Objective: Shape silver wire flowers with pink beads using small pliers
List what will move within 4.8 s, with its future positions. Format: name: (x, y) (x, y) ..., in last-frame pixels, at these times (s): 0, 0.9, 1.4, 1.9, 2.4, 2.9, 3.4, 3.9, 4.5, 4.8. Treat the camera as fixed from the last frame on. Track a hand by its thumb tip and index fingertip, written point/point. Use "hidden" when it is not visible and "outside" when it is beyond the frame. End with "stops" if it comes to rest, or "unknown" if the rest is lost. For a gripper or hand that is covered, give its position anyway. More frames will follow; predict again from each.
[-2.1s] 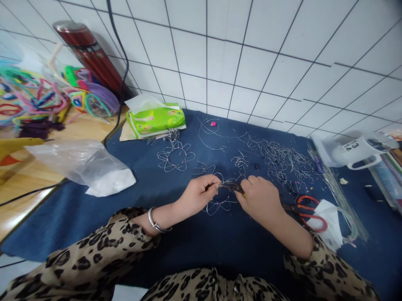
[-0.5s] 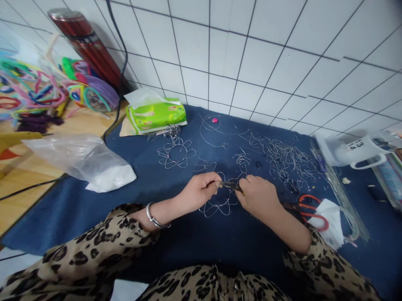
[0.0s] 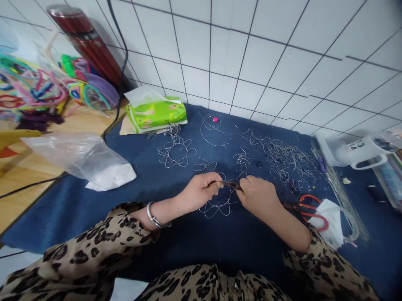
small yellow-handled pliers: (234, 184) (235, 186) (236, 188) (235, 188) (235, 189) (238, 186) (237, 186) (236, 188) (236, 187) (248, 184)
right hand: (239, 187)/(245, 190) (241, 190)/(247, 191) (240, 191)/(246, 191) (240, 191)/(246, 192) (241, 191)/(246, 193) (242, 189)/(249, 190) (242, 188)/(247, 189) (241, 190)/(246, 192) (240, 190)/(246, 190) (248, 187)/(256, 188)

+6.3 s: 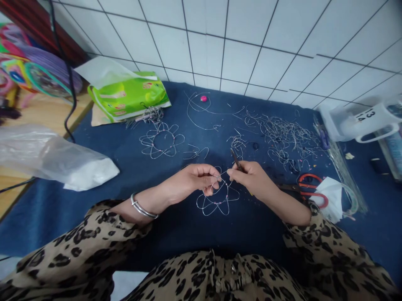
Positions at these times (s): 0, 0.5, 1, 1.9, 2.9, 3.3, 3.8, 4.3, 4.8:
small yellow-handled pliers: (237, 162) (232, 168) (228, 174) (232, 175) (231, 179) stops
left hand: (218, 179)/(220, 179) (219, 180)/(221, 183) (220, 179)/(220, 186) (222, 181)/(221, 187) (219, 185)/(224, 182) (216, 187)/(227, 187) (215, 184)/(222, 184) (212, 182)/(221, 181) (215, 196)/(222, 197)
right hand: (228, 171)/(232, 179) (226, 177)/(228, 178) (223, 187)/(217, 171) (227, 189)/(230, 182) (226, 194)/(229, 186) (227, 195)/(228, 186) (227, 197)/(229, 188) stops

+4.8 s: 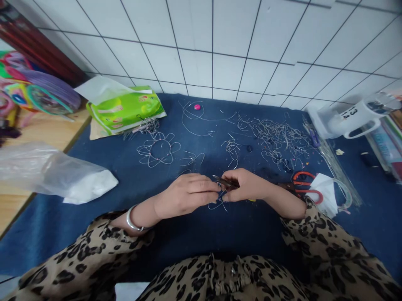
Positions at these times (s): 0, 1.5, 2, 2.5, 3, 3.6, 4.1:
silver wire flower with pink beads: (217, 197) (212, 198) (209, 200) (212, 204) (213, 198) (212, 190) (211, 189)
small yellow-handled pliers: (224, 183) (224, 184) (223, 186) (223, 187) (222, 183) (250, 150) (239, 168)
left hand: (211, 198)/(218, 199) (209, 188)/(216, 187) (204, 187)/(216, 187) (209, 198)/(217, 195) (204, 183)/(210, 186) (200, 177)/(208, 177) (199, 174)/(206, 175)
right hand: (225, 200)/(227, 191) (224, 201)/(225, 193) (222, 203)/(225, 194) (223, 204)/(226, 194) (221, 199)/(221, 187) (241, 151)/(235, 155) (229, 169)/(230, 169)

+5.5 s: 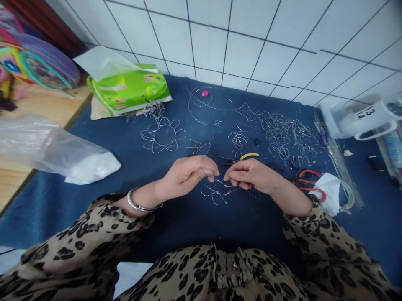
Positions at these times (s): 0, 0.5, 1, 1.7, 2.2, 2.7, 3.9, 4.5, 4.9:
right hand: (231, 175)/(225, 180) (222, 171)/(219, 170) (222, 170)/(218, 168) (224, 165)/(220, 159) (221, 170)/(215, 166) (220, 170)/(214, 164) (223, 166)/(219, 159) (221, 167)/(218, 163) (224, 174)/(217, 170)

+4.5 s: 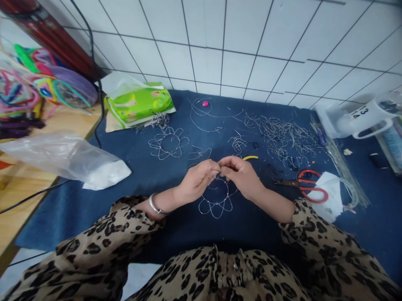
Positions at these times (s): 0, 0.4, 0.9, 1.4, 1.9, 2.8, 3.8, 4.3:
silver wire flower with pink beads: (216, 192) (215, 193) (214, 193) (214, 191) (215, 187) (215, 186) (211, 184) (210, 185)
left hand: (216, 171)/(218, 177) (216, 174)/(219, 178) (218, 175)/(220, 178) (217, 173)/(220, 172) (218, 171)/(219, 167) (218, 176)/(221, 175) (212, 172)/(224, 173) (217, 171)/(220, 172)
right hand: (221, 169)/(218, 165) (224, 175)/(218, 172) (223, 176)/(224, 178) (224, 173)/(225, 175) stops

